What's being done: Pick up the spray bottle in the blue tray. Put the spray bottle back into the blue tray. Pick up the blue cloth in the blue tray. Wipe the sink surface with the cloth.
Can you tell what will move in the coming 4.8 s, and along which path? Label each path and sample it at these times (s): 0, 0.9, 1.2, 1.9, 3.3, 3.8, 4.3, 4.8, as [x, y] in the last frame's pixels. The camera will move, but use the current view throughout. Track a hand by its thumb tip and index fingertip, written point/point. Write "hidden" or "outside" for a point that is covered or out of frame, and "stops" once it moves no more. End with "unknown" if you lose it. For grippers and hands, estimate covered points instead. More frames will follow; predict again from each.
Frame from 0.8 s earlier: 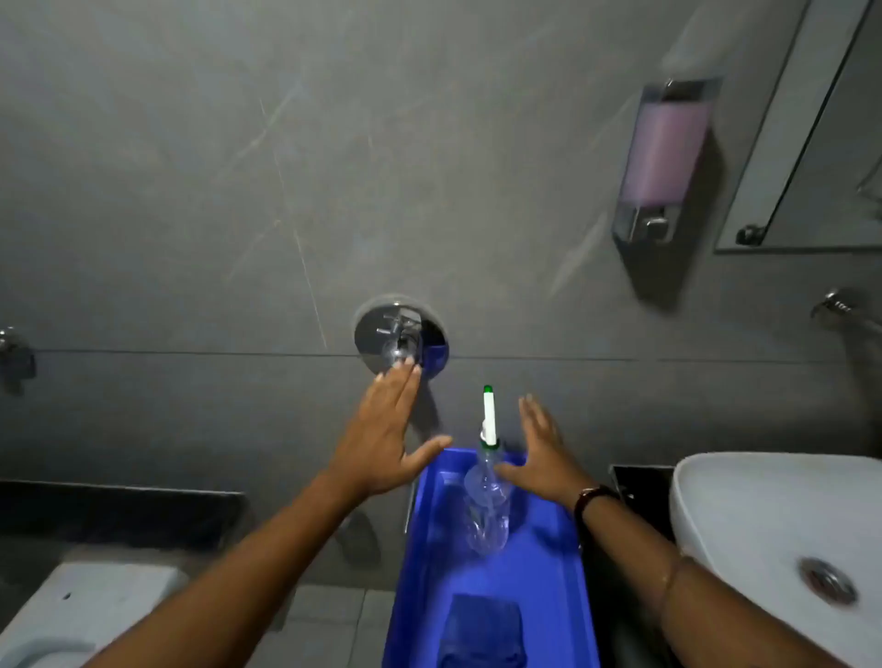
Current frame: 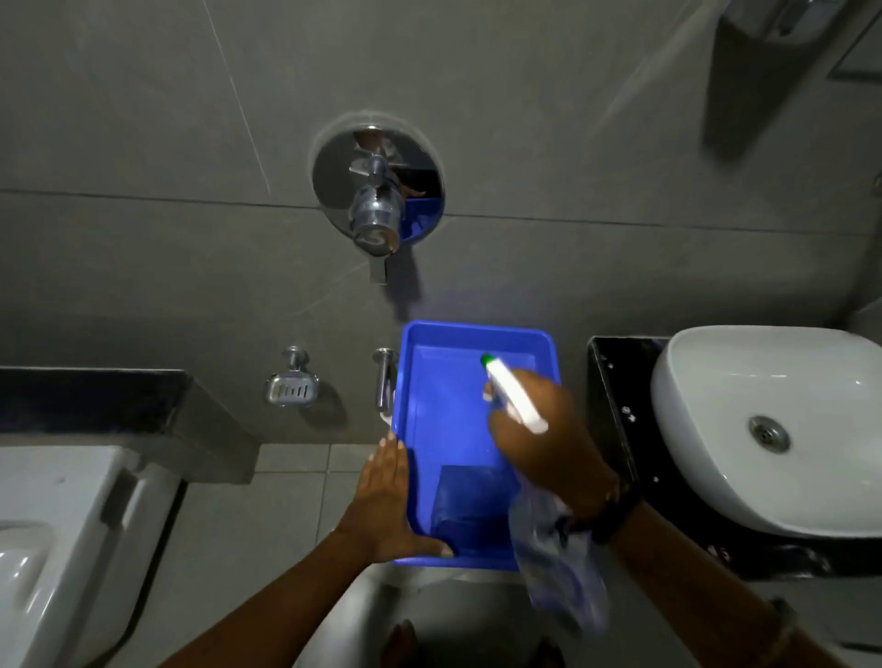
clear spray bottle with white and green nozzle: [546, 512] [533, 579] [539, 563] [478, 349] stops
blue cloth: [473, 505] [473, 505] [473, 505] [473, 505] [642, 510] [731, 556] [697, 546] [621, 365]
left hand: [452, 548]/[397, 437] [454, 563]/[400, 443] [454, 561]/[401, 443] [455, 546]/[411, 440] [663, 545]/[654, 535] [827, 629]/[743, 536] [793, 609]/[693, 519] [656, 435]/[639, 359]
right hand: [503, 411]/[497, 403] [494, 543]/[501, 543] [501, 531]/[505, 530] [480, 301]/[476, 287] [773, 507]/[769, 499] outside [812, 467]/[823, 446] [822, 461]/[825, 448]

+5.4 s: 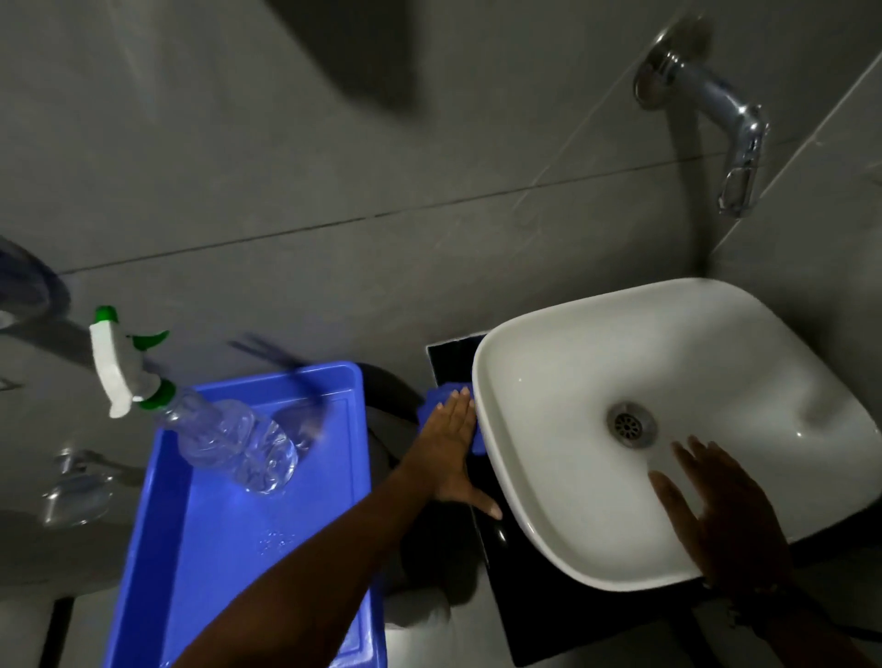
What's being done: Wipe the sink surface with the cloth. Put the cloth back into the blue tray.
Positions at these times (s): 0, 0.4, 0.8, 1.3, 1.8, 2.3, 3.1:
blue cloth: [449, 415] [528, 594] outside [644, 621] [819, 546] outside [248, 613]
left hand: [495, 511]/[470, 397] outside/[542, 555] [617, 641]/[570, 557] [643, 503]/[556, 426] [649, 506]/[561, 423] [610, 621]/[552, 511] [238, 617]/[212, 585]
right hand: [650, 476]/[676, 448] [660, 480]/[680, 457] outside/[577, 624] [623, 662]/[641, 575] [752, 568]/[792, 520] outside/[525, 621] [261, 617]/[305, 549]

